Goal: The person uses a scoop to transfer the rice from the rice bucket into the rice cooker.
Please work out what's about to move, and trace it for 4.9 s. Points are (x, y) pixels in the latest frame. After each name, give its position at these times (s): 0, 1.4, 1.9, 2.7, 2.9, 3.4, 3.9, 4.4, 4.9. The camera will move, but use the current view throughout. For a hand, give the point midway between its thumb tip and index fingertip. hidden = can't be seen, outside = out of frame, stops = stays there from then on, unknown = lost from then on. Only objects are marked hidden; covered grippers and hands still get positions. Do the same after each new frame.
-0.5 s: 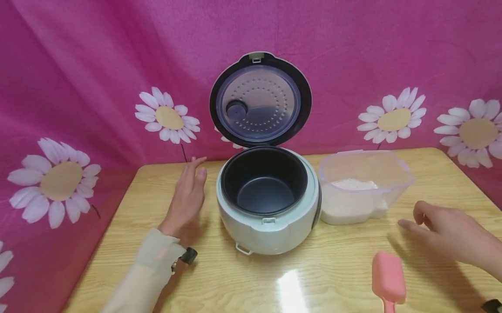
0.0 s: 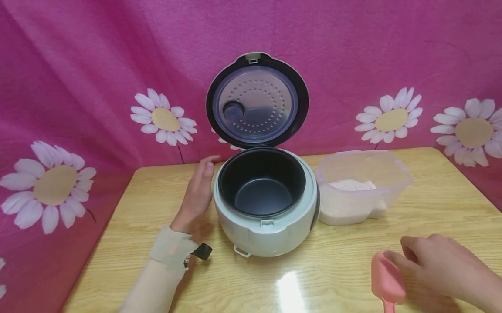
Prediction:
pink plastic scoop: (388, 281) hidden (370, 260) (365, 242) (362, 238) (361, 223) (362, 196) (361, 175) (362, 165)
left hand: (223, 161) (222, 175) stops

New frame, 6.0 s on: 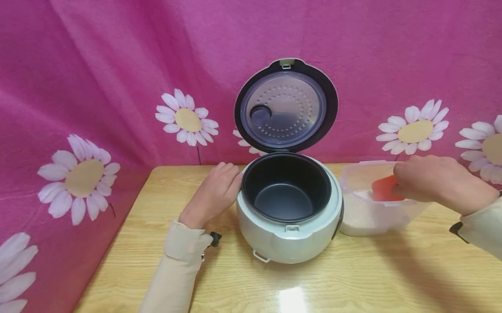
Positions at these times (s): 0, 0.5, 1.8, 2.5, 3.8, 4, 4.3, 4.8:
pink plastic scoop: (386, 187) (386, 191) (371, 203) (367, 205) (364, 205) (363, 205) (361, 201) (360, 199)

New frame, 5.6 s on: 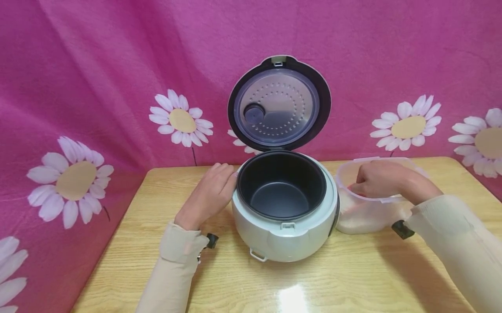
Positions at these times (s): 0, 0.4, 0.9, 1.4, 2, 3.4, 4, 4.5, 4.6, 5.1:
pink plastic scoop: (355, 196) (358, 192) (361, 186) (361, 184) (366, 180) (374, 166) (357, 166) (340, 171) (336, 172) (320, 175)
right hand: (353, 191) (358, 189) (364, 185) (365, 182) (374, 179) (383, 168) (368, 169) (358, 174) (355, 174) (339, 176)

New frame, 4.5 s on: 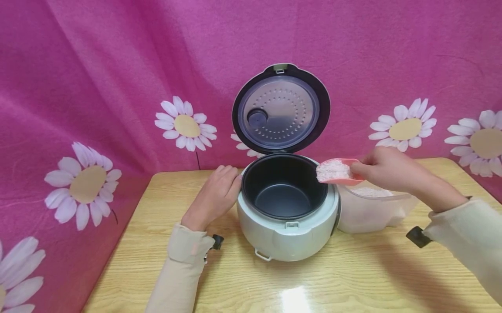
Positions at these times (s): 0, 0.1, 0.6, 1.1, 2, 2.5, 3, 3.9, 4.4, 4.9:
pink plastic scoop: (340, 172) (337, 173) (321, 175) (310, 178) (303, 170) (304, 158) (303, 161) (305, 164) (305, 163) (305, 159)
right hand: (357, 174) (354, 175) (339, 176) (329, 179) (319, 171) stops

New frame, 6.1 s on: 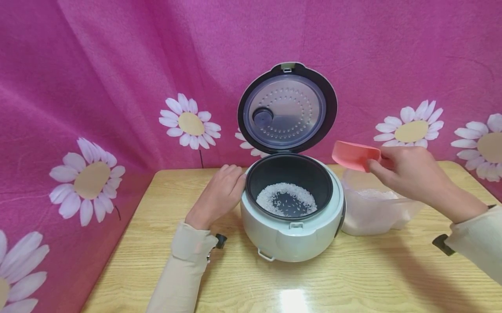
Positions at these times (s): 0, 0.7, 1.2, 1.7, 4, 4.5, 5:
pink plastic scoop: (358, 156) (371, 161) (380, 171) (378, 176) hidden hidden (383, 193)
right hand: (373, 167) (392, 167) (403, 175) (399, 179) (394, 186) unknown

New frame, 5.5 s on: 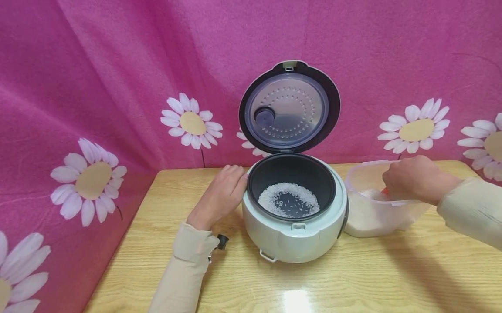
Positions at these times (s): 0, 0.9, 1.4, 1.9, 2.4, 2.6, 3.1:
pink plastic scoop: (386, 192) (379, 191) (373, 192) (368, 193) stops
right hand: (391, 190) (381, 192) (377, 192) (374, 193) (372, 193) stops

